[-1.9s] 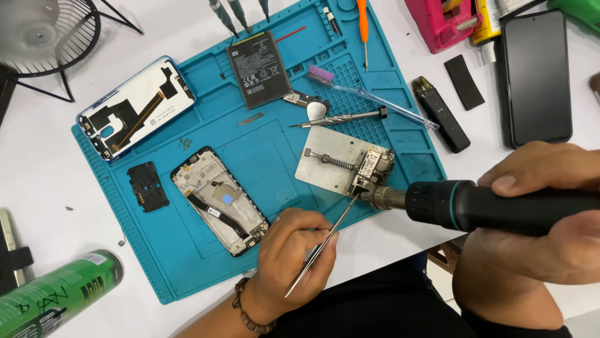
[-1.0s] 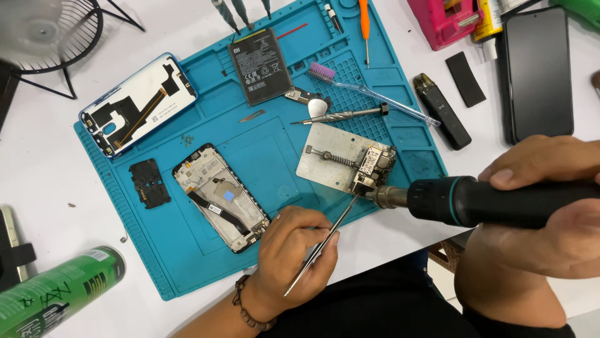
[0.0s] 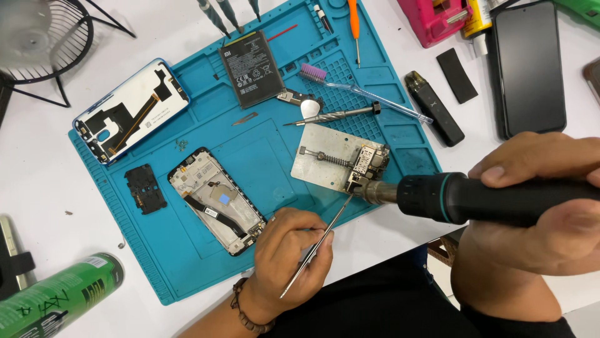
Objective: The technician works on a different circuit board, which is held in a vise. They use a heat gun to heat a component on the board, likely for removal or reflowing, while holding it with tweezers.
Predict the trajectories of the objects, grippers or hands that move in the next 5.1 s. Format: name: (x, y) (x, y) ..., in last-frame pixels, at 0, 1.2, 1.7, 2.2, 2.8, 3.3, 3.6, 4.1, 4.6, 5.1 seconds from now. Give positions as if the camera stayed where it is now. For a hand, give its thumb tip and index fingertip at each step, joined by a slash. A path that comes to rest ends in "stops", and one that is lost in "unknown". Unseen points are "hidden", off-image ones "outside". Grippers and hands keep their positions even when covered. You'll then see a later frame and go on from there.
black heat gun with teal ring: (467, 199) (496, 207) (498, 206) (494, 203) (480, 197) (471, 195) (472, 193) (472, 195) (474, 191) (481, 192)
right hand: (593, 213)/(583, 165) outside outside outside outside/(599, 170) (585, 193)/(582, 159) (594, 195)/(581, 159) (595, 200)/(580, 160) (589, 191)/(588, 164) (595, 193)/(599, 164)

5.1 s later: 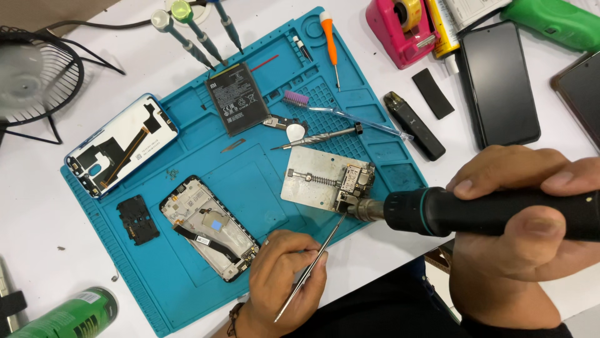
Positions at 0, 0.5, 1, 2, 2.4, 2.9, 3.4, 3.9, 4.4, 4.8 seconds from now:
right hand: (546, 211)/(552, 180) (552, 215)/(544, 178) (553, 216)/(542, 179) (554, 218)/(553, 185) (545, 211)/(544, 176) (544, 212)/(544, 178) (536, 215)/(541, 183) (542, 215)/(538, 178) stops

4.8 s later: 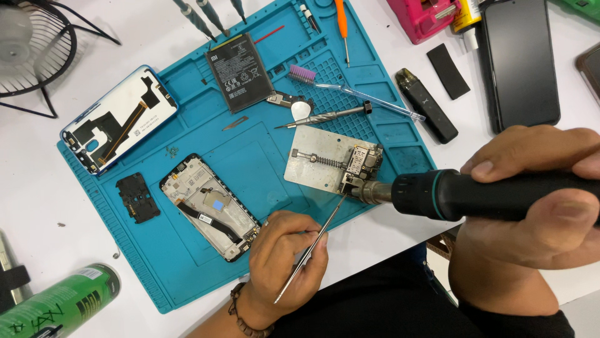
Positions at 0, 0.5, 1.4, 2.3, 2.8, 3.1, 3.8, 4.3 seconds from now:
right hand: (585, 197)/(569, 158) (572, 195)/(563, 158) (572, 195)/(569, 158) (568, 188)/(569, 154) (572, 195)/(569, 159) stops

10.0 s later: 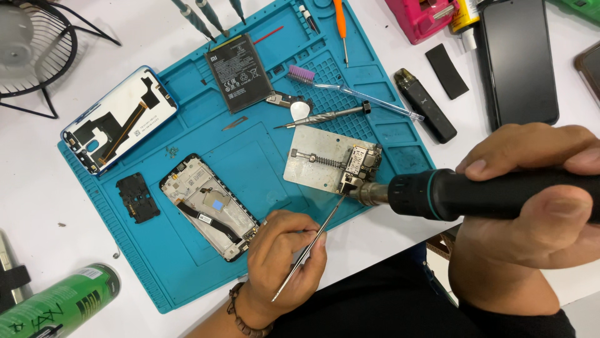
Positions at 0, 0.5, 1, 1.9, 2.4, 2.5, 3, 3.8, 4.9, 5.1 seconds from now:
right hand: (573, 191)/(563, 154) (564, 189)/(562, 156) (573, 194)/(568, 155) (565, 194)/(562, 155) (556, 187)/(555, 150) (563, 188)/(560, 150) (562, 189)/(562, 152) (554, 186)/(556, 152) (550, 183)/(550, 150) (550, 184)/(552, 152)

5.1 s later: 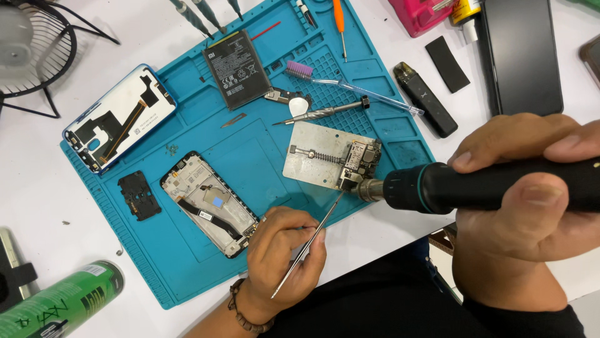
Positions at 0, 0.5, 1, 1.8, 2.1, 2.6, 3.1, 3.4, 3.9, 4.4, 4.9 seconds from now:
right hand: (545, 176)/(548, 144) (549, 179)/(548, 143) (548, 179)/(549, 145) (563, 184)/(555, 146) (568, 183)/(557, 147) (566, 181)/(557, 146) (566, 183)/(555, 145) (575, 190)/(560, 150) (569, 188)/(559, 148) (555, 180)/(558, 146) (558, 180)/(556, 144)

